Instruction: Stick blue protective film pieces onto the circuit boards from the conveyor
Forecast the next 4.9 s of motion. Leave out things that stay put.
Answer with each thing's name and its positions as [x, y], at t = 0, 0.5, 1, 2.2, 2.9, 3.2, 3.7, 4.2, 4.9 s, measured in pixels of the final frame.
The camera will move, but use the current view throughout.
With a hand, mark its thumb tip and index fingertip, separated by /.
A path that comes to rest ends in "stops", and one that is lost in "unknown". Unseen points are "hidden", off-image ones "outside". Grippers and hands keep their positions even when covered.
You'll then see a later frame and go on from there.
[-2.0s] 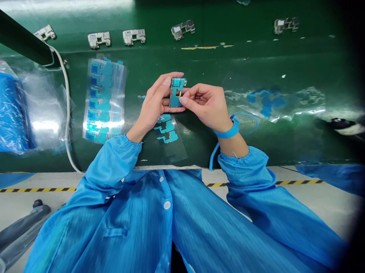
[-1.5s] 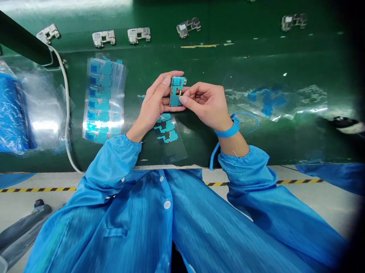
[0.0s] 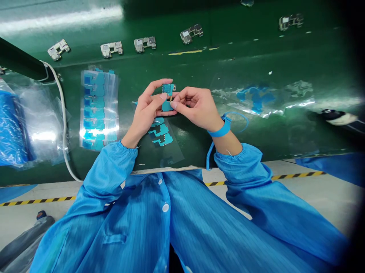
small circuit board: [168, 96] [169, 91] [175, 86] outside stops
small circuit board: [145, 44] [145, 44] [145, 44] [170, 14] [154, 92] [158, 95] [159, 96] [155, 93] [158, 91]
blue protective film piece: [167, 99] [169, 92] [176, 86] [149, 4] stops
blue protective film piece: [165, 140] [165, 140] [165, 140] [165, 140] [165, 140] [165, 140] [158, 137] [172, 103] [168, 83]
clear backing sheet with a few blue films: [165, 142] [165, 142] [165, 142] [165, 142] [165, 142] [165, 142] [158, 140] [155, 143] [164, 139]
left hand: [169, 93]/[172, 82] [169, 94]/[167, 78] [177, 101]/[167, 80] [148, 85]/[154, 80] [160, 90]/[160, 85] [164, 96]/[162, 90] [167, 93]/[167, 88] [162, 87]/[162, 71] [170, 88]/[162, 94]
right hand: [167, 107]/[176, 107] [171, 98]/[177, 101] [170, 98]/[175, 105] [154, 34]/[157, 30] [167, 140]/[161, 131] [166, 141]/[159, 133] [161, 137]/[156, 128] [175, 112]/[176, 109] [172, 90]/[176, 94]

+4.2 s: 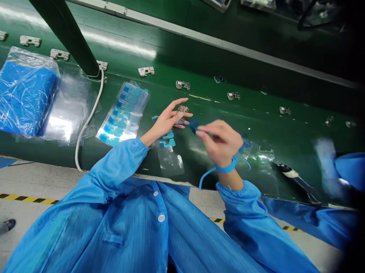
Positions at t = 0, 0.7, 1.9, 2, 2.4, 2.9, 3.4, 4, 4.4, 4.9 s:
small circuit board: [181, 114] [188, 113] [190, 119] stops
blue protective film piece: [193, 125] [193, 111] [186, 120] stops
left hand: [188, 112]/[188, 102] [192, 115]/[183, 117] [186, 107]/[190, 111] stops
right hand: [195, 132]/[196, 130] [193, 117]/[194, 121] [184, 127]/[188, 129] stops

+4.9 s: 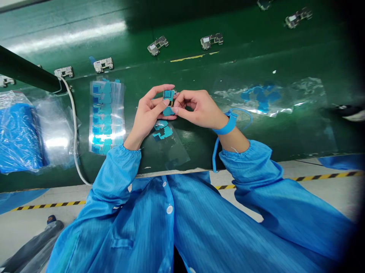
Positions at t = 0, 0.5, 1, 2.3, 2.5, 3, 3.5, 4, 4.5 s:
small circuit board: [169, 102] [169, 101] [168, 98] [165, 97] [165, 96] [156, 99] outside stops
small circuit board: [158, 46] [158, 46] [158, 46] [158, 46] [158, 46] [158, 46] [190, 44] [156, 55] [130, 88]
blue protective film piece: [168, 103] [168, 102] [168, 100] [164, 98] [165, 97] [155, 100] outside stops
left hand: [172, 99]/[172, 88] [161, 90]/[173, 85] [158, 88]/[169, 84] [165, 93]/[167, 82] [165, 92]/[167, 80] [155, 85]/[162, 80] [143, 84]/[149, 83] [161, 92]/[160, 78] [139, 80]/[144, 75]
right hand: [170, 113]/[178, 112] [170, 112]/[178, 111] [170, 109]/[178, 109] [167, 108]/[174, 109] [168, 107]/[175, 110] [163, 104]/[172, 108] [194, 54]/[199, 42] [166, 49]/[175, 52] [160, 119]/[159, 111]

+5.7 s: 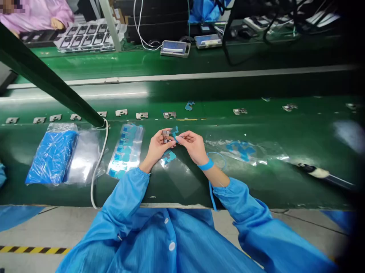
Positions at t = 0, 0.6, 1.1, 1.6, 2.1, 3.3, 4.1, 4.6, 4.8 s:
small circuit board: [168, 135] [169, 134] [172, 137] [175, 140] stops
blue protective film piece: [176, 134] [175, 136] [177, 137] [174, 141] stops
left hand: [178, 142]/[171, 130] [178, 141]/[171, 133] [174, 136]/[171, 128] stops
right hand: [175, 137]/[179, 138] [182, 140]/[183, 142] [181, 140]/[183, 144] [176, 146]/[181, 148] stops

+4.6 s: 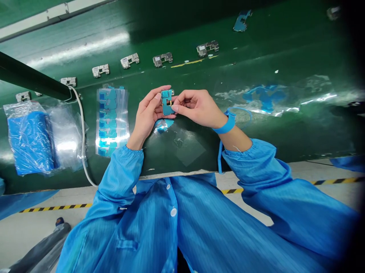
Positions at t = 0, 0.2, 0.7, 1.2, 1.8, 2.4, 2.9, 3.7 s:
small circuit board: [168, 102] [168, 103] [168, 102] [168, 102] [168, 102] [168, 102] [166, 99] [169, 28]
small circuit board: [129, 60] [129, 60] [129, 60] [129, 60] [129, 60] [129, 60] [129, 60] [156, 55]
blue protective film piece: [167, 104] [167, 104] [167, 104] [167, 104] [168, 104] [167, 103] [166, 100] [169, 28]
left hand: [161, 92]/[170, 88] [161, 92]/[170, 88] [161, 92]/[170, 88] [158, 90]/[170, 88] [167, 95]/[171, 88] [170, 99]/[170, 88] [171, 108]/[166, 83] [152, 94]/[154, 88]
right hand: [168, 110]/[177, 110] [167, 111]/[177, 109] [168, 110]/[177, 110] [168, 111]/[177, 110] [169, 110]/[177, 110] [170, 110]/[176, 111] [169, 107]/[176, 109] [166, 52]/[170, 53]

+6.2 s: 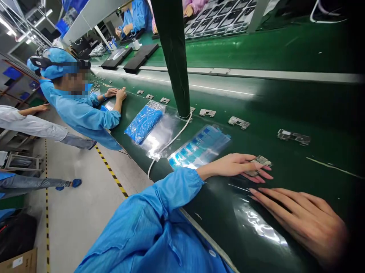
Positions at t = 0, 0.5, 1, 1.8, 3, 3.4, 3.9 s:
small circuit board: [258, 164] [271, 180] [277, 180] [321, 207] [312, 210] [308, 210] [309, 211]
blue protective film piece: hidden [307, 186] [294, 190] [310, 197] [290, 198] stops
left hand: [265, 166]/[274, 170] [296, 204]/[285, 183] [298, 194]/[288, 176] [306, 199]/[297, 178] [299, 185]/[307, 188] [297, 183]/[301, 185] [298, 185]/[306, 188]
right hand: [268, 208]/[252, 194] [285, 191]/[302, 195] [296, 199]/[294, 200] [307, 209]/[305, 207] [291, 210]/[297, 215] [289, 208]/[298, 214] [287, 209]/[299, 216]

